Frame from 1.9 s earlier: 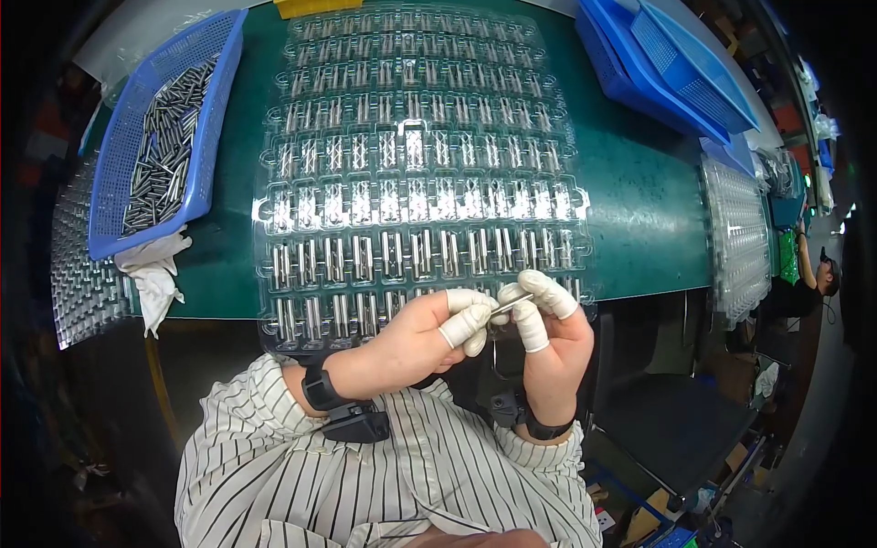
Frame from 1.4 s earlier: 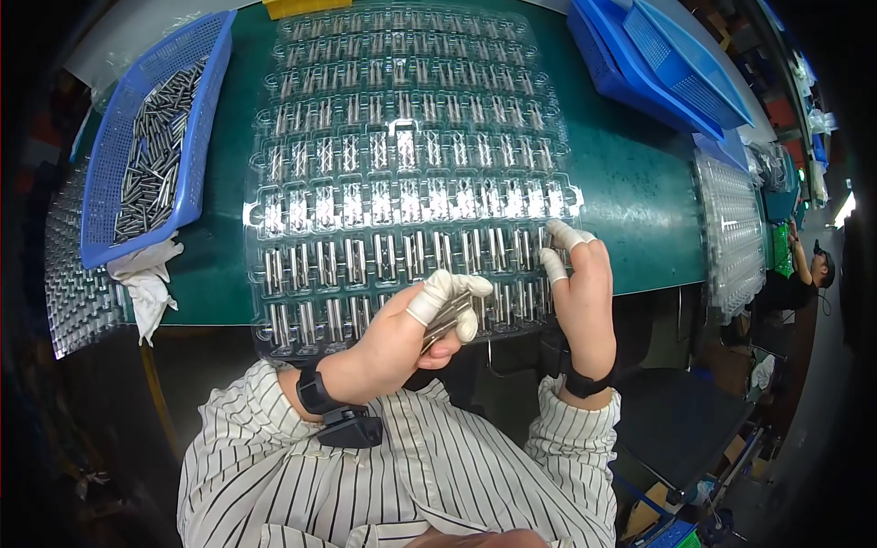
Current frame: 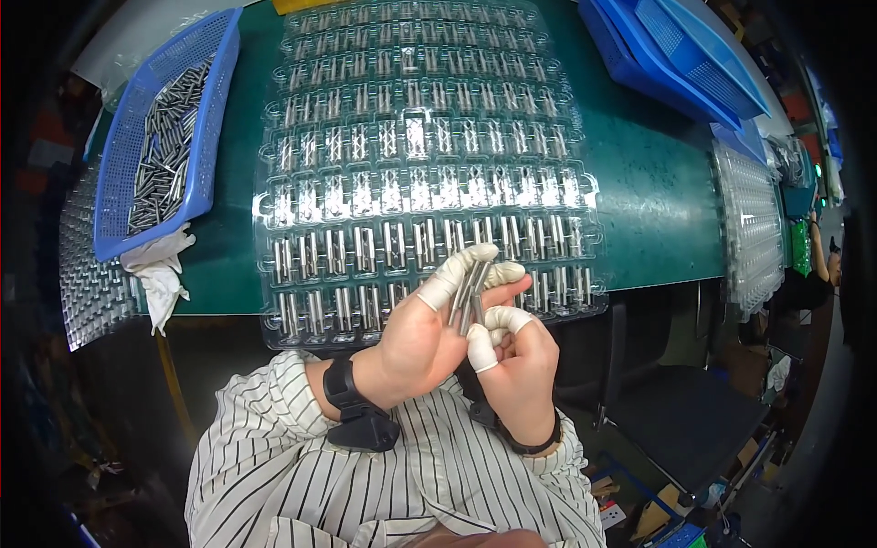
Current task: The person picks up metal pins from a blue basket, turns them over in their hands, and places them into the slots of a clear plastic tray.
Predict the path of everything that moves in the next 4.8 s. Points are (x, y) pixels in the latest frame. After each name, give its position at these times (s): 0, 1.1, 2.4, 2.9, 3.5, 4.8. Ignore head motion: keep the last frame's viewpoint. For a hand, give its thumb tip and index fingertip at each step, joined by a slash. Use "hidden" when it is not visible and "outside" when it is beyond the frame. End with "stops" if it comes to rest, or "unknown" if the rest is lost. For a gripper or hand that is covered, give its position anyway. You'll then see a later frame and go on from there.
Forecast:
small bunch of metal pins: (469, 295) (440, 300) (401, 312) (383, 313) (297, 367) hidden
left hand: (453, 256)/(498, 248) (420, 270)/(468, 261) (370, 273)/(430, 267) (365, 272)/(427, 273) (265, 314)/(349, 311) (447, 331)/(473, 311)
right hand: (475, 329)/(486, 318) (443, 340)/(456, 330) (428, 322)/(419, 278) (391, 332)/(396, 300) (538, 202)/(559, 160) (502, 343)/(513, 329)

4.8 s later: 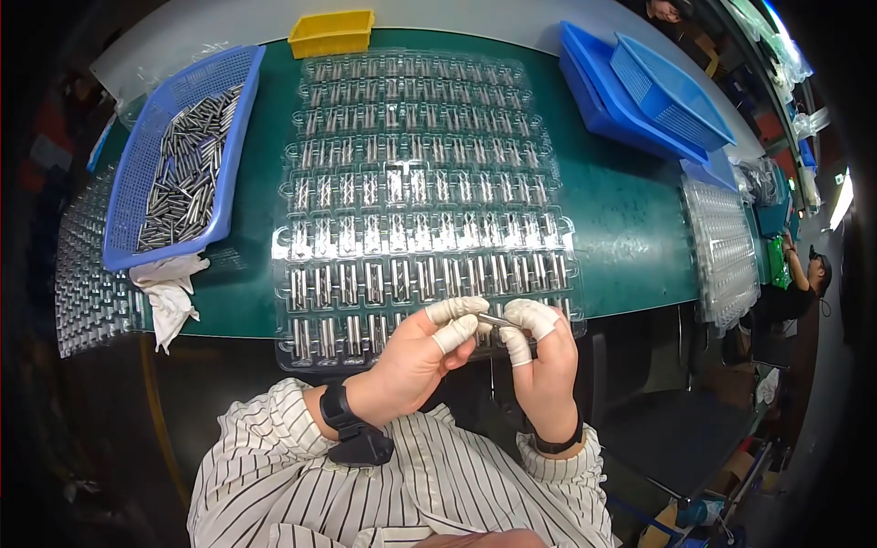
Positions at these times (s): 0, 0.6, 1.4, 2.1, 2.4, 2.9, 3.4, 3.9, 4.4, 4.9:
metal pin: (497, 322) (540, 244) hidden hidden hidden hidden hidden hidden hidden hidden
metal pin: hidden hidden (391, 316) (499, 219) (493, 217) hidden hidden hidden hidden hidden
left hand: (469, 318)/(486, 306) (440, 280)/(466, 277) (351, 269)/(422, 264) (346, 284)/(402, 265) (332, 284)/(383, 260) (136, 340)/(149, 291) (103, 296)/(106, 253) (156, 242)/(184, 226) (236, 275)/(256, 232) (268, 294)/(275, 253)
right hand: (507, 329)/(515, 315) (555, 256)/(560, 252) (403, 345)/(419, 321) (504, 231)/(510, 234) (501, 224)/(512, 221) (531, 440)/(540, 420) (575, 539)/(585, 513) (621, 489)/(626, 475) (649, 460)/(652, 447) (658, 466)/(663, 452)

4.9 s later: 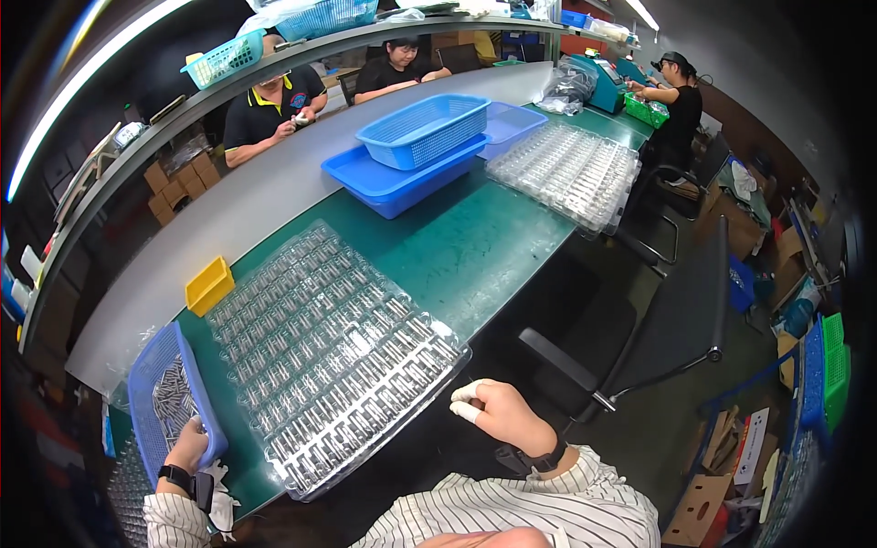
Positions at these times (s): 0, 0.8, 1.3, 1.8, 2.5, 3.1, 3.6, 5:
handful of metal pins: hidden (212, 443) (214, 454) (190, 462) (198, 433) (189, 438) (150, 427) (176, 395)
left hand: (215, 433)/(214, 421) (213, 431)/(214, 434) (213, 439)/(215, 442) (189, 450)/(190, 454) (201, 416)/(202, 420) (187, 422)/(186, 425) (146, 415)/(145, 416) (166, 387)/(169, 383)
right hand: (456, 408)/(455, 396) (487, 418)/(487, 413) (495, 462)/(496, 453) (475, 511)/(479, 501) (483, 420)/(481, 413) (468, 437)/(466, 427) (307, 433)/(308, 421) (309, 392)/(305, 387)

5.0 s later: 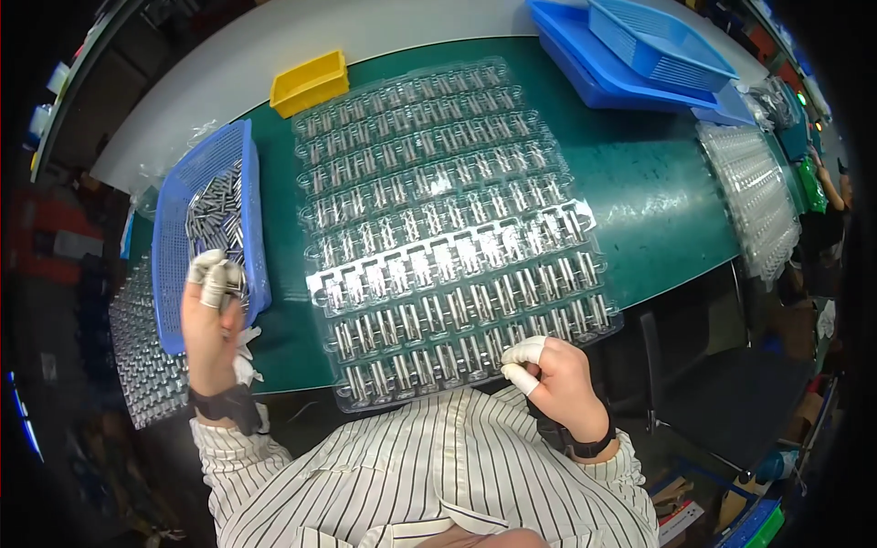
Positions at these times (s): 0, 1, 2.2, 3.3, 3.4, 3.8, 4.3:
handful of metal pins: (230, 284) (376, 345) (356, 324) (372, 301) (373, 299) (373, 304) (351, 312)
metal pin: hidden (389, 335) (424, 288) (508, 216) (505, 223) stops
left hand: (214, 267)/(220, 258) (396, 345)/(408, 339) (366, 310)/(375, 312) (379, 293)/(388, 290) (380, 290)/(391, 285) (376, 288)/(396, 278) (359, 297)/(370, 295)
right hand: (511, 370)/(511, 361) (407, 356)/(404, 338) (425, 293)/(424, 274) (504, 209)/(511, 201) (506, 213)/(512, 203) (414, 309)/(411, 286) (368, 322)/(372, 300)

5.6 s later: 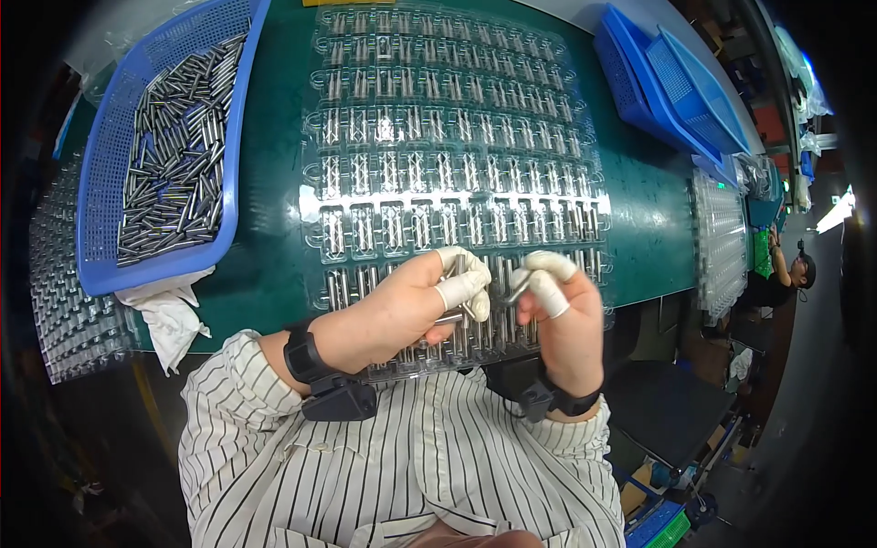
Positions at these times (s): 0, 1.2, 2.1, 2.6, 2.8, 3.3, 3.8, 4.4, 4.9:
handful of metal pins: (458, 301) (460, 285) (448, 299) (452, 298) (441, 297) (452, 301) (449, 308) (434, 303) (431, 311)
metal pin: hidden hidden (482, 288) (533, 293) (530, 293) (589, 225) hidden hidden hidden
left hand: (480, 275)/(490, 286) (463, 227)/(492, 263) (458, 244)/(484, 280) (455, 243)/(483, 277) (448, 243)/(474, 278) (454, 246)/(480, 282) (457, 245)/(487, 283) (441, 241)/(474, 285) (440, 247)/(471, 290)
right hand: (545, 273)/(537, 258) (569, 246)/(578, 218) (507, 302)/(517, 293) (535, 309)/(550, 293) (543, 306)/(559, 289) (599, 232)/(606, 225) (579, 248)/(586, 232) (458, 324)/(459, 275) (461, 338)/(463, 311)

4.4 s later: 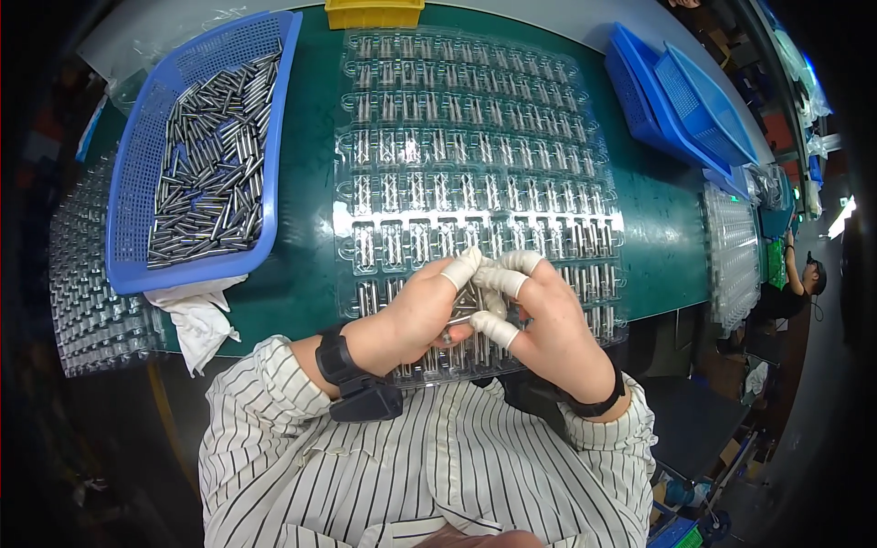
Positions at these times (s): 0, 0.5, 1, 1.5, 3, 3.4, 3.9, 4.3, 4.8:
handful of metal pins: (466, 301) (462, 309) (473, 310) (482, 311) (469, 296) (477, 299) (481, 296) (484, 304) (486, 318)
metal pin: hidden hidden (512, 314) (528, 299) hidden hidden hidden hidden hidden
metal pin: hidden hidden hidden hidden (483, 291) (489, 293) (494, 289) (502, 295) (531, 295)
left hand: (473, 250)/(499, 287) (471, 255)/(496, 291) (479, 260)/(503, 294) (494, 263)/(513, 294) (464, 242)/(500, 269) (472, 245)/(508, 273) (479, 239)/(515, 267) (494, 252)/(520, 285) (507, 268)/(525, 305)
right hand: (486, 318)/(487, 277) (488, 331)/(490, 307) (523, 317)/(535, 302) (551, 295)/(555, 285) (504, 327)/(520, 298) (499, 326)/(514, 297) (504, 323)/(518, 302) (513, 317)/(520, 297) (551, 295)/(544, 281)

